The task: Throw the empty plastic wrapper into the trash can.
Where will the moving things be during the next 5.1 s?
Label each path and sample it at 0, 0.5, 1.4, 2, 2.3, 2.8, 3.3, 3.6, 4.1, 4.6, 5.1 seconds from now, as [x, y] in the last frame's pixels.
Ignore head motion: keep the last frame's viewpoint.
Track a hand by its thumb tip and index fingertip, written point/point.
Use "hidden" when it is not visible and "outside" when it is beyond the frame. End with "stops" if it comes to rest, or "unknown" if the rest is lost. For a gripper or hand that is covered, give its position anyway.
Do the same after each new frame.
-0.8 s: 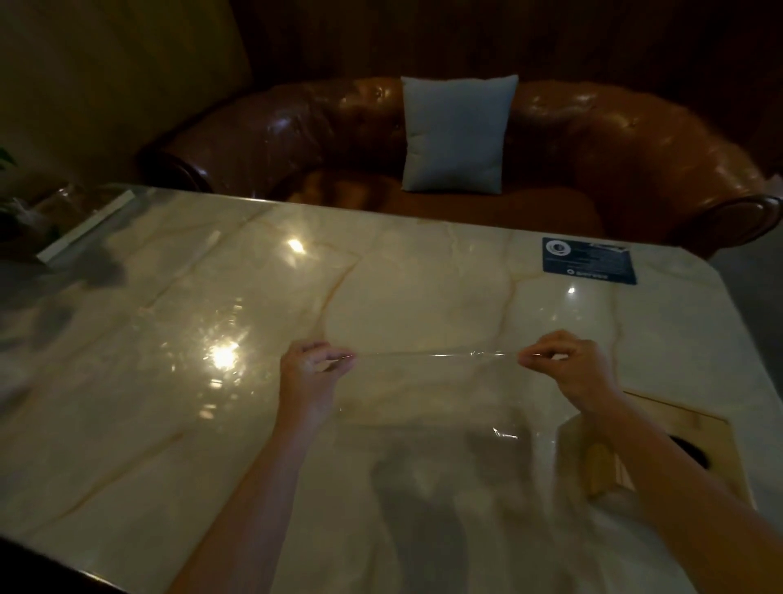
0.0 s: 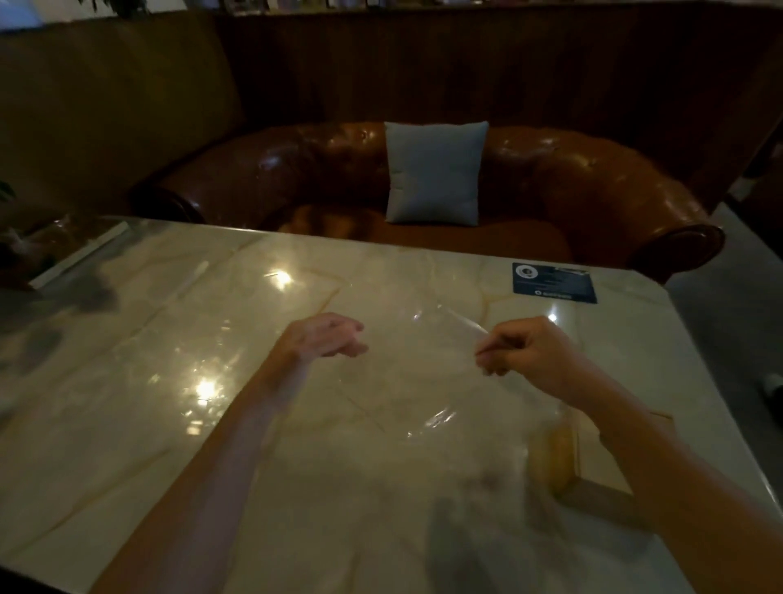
clear plastic wrapper: [410, 367] [488, 386] [531, 429] [532, 423] [533, 465] [535, 470] [545, 491] [521, 472] [503, 416] [486, 415] [542, 407]
left hand: [354, 327]/[367, 324] [445, 408]/[438, 384] [460, 413]/[465, 409] [448, 400]/[464, 397] [446, 396]/[468, 400] [431, 423]/[458, 428] [542, 488]/[534, 418] [521, 446]/[525, 443] [479, 389]/[482, 382] [467, 392]/[453, 380] [507, 385]/[493, 378]
right hand: [477, 357]/[474, 356] [538, 371]/[537, 363] [609, 433]/[609, 431] [614, 426]/[594, 413] [614, 431]/[592, 413] [595, 426]/[594, 419] [562, 431]/[540, 384] [554, 421]/[539, 363] [587, 398]/[540, 377] [520, 407]/[526, 396] [581, 399]/[589, 393]

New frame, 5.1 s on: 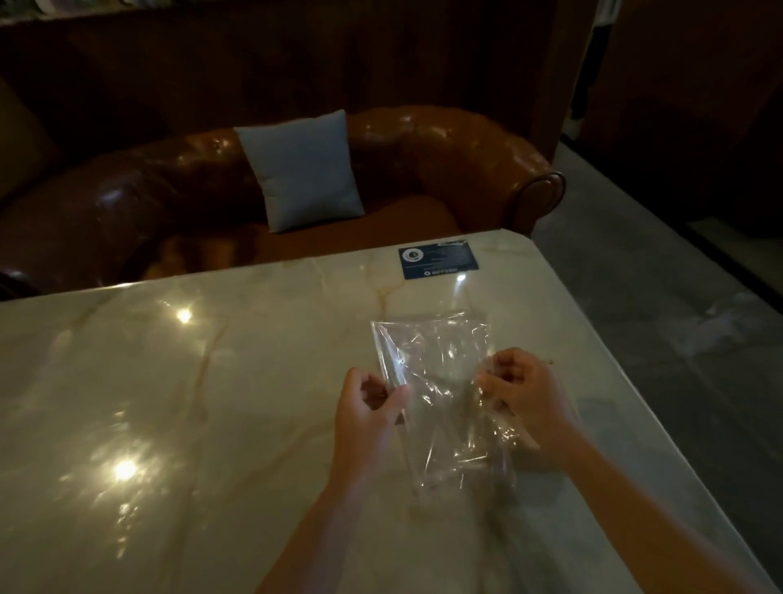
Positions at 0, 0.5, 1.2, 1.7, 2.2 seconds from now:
clear plastic wrapper: [443, 399] [598, 345] [740, 377] [667, 439] [639, 469]
left hand: [406, 390]/[388, 389] [556, 349]/[559, 335] [717, 371]/[701, 352] [663, 449]/[648, 435] [629, 471]/[622, 449]
right hand: [475, 378]/[481, 370] [628, 331]/[657, 307] [765, 380]/[772, 370] [678, 454]/[677, 439] [645, 485]/[654, 467]

